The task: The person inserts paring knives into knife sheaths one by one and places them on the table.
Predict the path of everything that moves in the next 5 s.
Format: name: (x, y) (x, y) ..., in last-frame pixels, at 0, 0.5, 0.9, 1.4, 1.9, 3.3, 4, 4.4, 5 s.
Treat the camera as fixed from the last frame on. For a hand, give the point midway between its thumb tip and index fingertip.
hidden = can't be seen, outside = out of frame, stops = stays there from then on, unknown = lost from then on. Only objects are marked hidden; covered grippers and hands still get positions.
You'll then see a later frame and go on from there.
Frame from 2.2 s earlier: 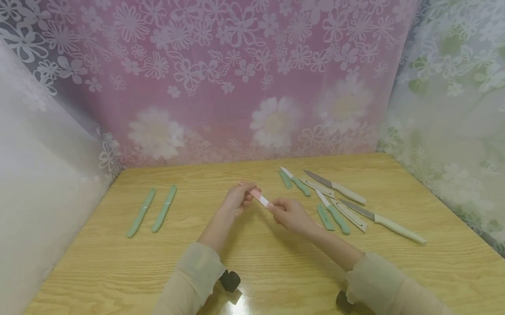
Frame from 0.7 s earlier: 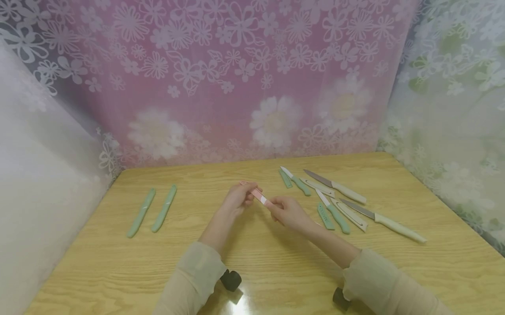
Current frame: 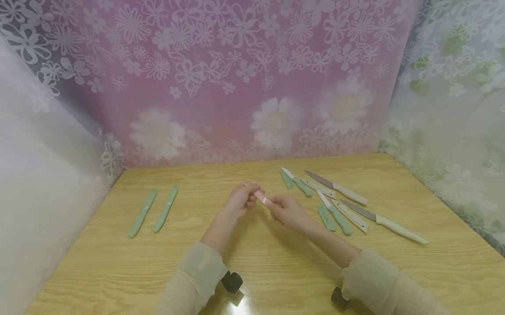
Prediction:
pink paring knife: (270, 205) (257, 208) (231, 210) hidden hidden (183, 220) stops
pink knife sheath: (258, 193) (246, 188) (229, 177) (196, 192) hidden (192, 197) stops
green paring knife with white blade: (299, 183) (299, 183) (299, 183) (299, 183) (299, 183) (299, 180) (298, 184) (297, 185) (287, 187)
green knife sheath: (287, 180) (287, 180) (287, 180) (287, 180) (287, 180) (281, 180) (279, 186) (277, 190) (255, 179)
left hand: (266, 188) (257, 190) (238, 192) (201, 200) (205, 195) (294, 195) (279, 195) (278, 195) (264, 179)
right hand: (270, 204) (259, 216) (254, 212) (290, 194) (305, 185) (306, 186) (309, 191) (306, 191) (295, 192)

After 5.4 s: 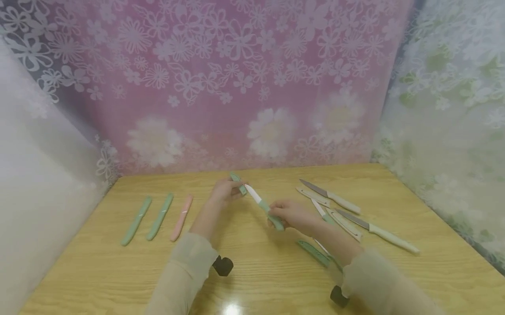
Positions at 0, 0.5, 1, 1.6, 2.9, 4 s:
green knife sheath: (238, 184) (237, 187) (238, 187) (243, 188) (250, 191) (246, 190)
right hand: (274, 214) (274, 221) (278, 221) (273, 211) (272, 208) (265, 220)

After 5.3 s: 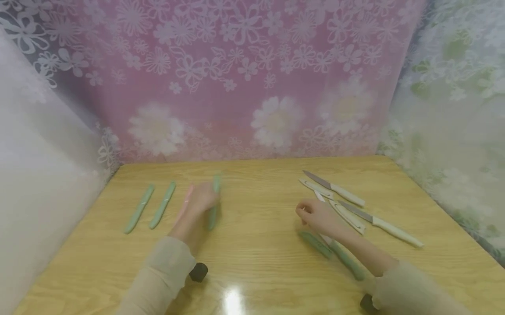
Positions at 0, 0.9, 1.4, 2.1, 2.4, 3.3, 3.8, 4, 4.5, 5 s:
green paring knife with white blade: (214, 215) (204, 216) (198, 216) stops
green knife sheath: (217, 186) (208, 190) (203, 192) stops
green paring knife with white blade: (341, 253) (341, 253) (338, 251) (336, 250) (337, 249) (323, 225) (317, 229) (317, 228) (309, 227) (300, 223)
green knife sheath: (316, 244) (316, 244) (316, 244) (319, 247) (317, 246) (286, 212) (276, 205) (276, 205) (273, 198) (268, 194)
left hand: (220, 199) (230, 195) (300, 223) (310, 240) (306, 239) (282, 211) (272, 201) (272, 200) (273, 191) (270, 185)
right hand: (302, 212) (336, 238) (340, 250) (342, 255) (343, 255) (326, 228) (320, 230) (319, 230) (312, 229) (304, 227)

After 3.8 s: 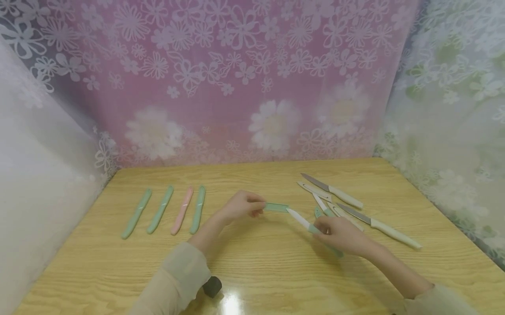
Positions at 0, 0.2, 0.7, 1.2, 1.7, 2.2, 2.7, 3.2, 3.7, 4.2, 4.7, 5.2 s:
green paring knife with white blade: (315, 231) (315, 230) (307, 229) (298, 225) (297, 226) (295, 224) (293, 222) stops
green knife sheath: (275, 207) (274, 207) (271, 200) (266, 197) (265, 198) (263, 199) (263, 199) (265, 199) (266, 201) (269, 203) stops
left hand: (271, 204) (270, 203) (271, 194) (268, 187) (271, 191) (269, 193) (269, 192) (272, 193) (275, 195) stops
right hand: (318, 232) (318, 232) (310, 231) (302, 229) (300, 229) (299, 227) (296, 226) (297, 226) (296, 226) (295, 225) stops

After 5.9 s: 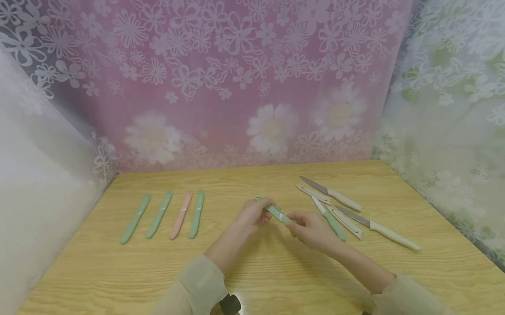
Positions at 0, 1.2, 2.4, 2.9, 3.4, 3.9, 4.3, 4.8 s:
green paring knife with white blade: (286, 220) (248, 220) (214, 230) (216, 218) stops
green knife sheath: (271, 208) (246, 183) (219, 193) (218, 198) stops
green knife sheath: (319, 214) (319, 214) (319, 214) (319, 214) (329, 233) (322, 232) (316, 232) (303, 221)
left hand: (280, 203) (254, 203) (225, 199) (282, 208) (326, 227) (319, 230) (308, 232) (299, 224)
right hand: (289, 223) (271, 233) (334, 216) (335, 218) (335, 220) (336, 222) (334, 221) (332, 224)

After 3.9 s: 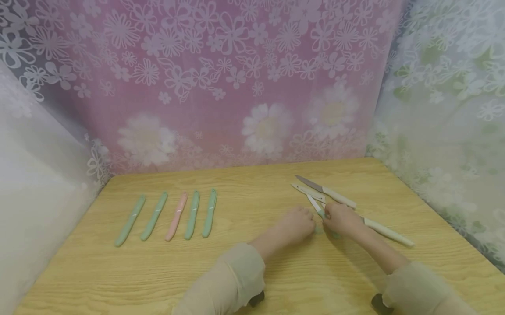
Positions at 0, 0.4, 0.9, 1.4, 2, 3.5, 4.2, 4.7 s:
green paring knife with white blade: (322, 214) (320, 214) (319, 217) (303, 213) (297, 216) (293, 219) stops
green knife sheath: (314, 230) (308, 230) (294, 219) (265, 198) (254, 200) stops
left hand: (314, 228) (304, 230) (294, 222) (269, 199) (259, 200) (258, 200) (262, 202) (263, 203)
right hand: (331, 220) (329, 219) (327, 222) (311, 219) (304, 222) (301, 222) stops

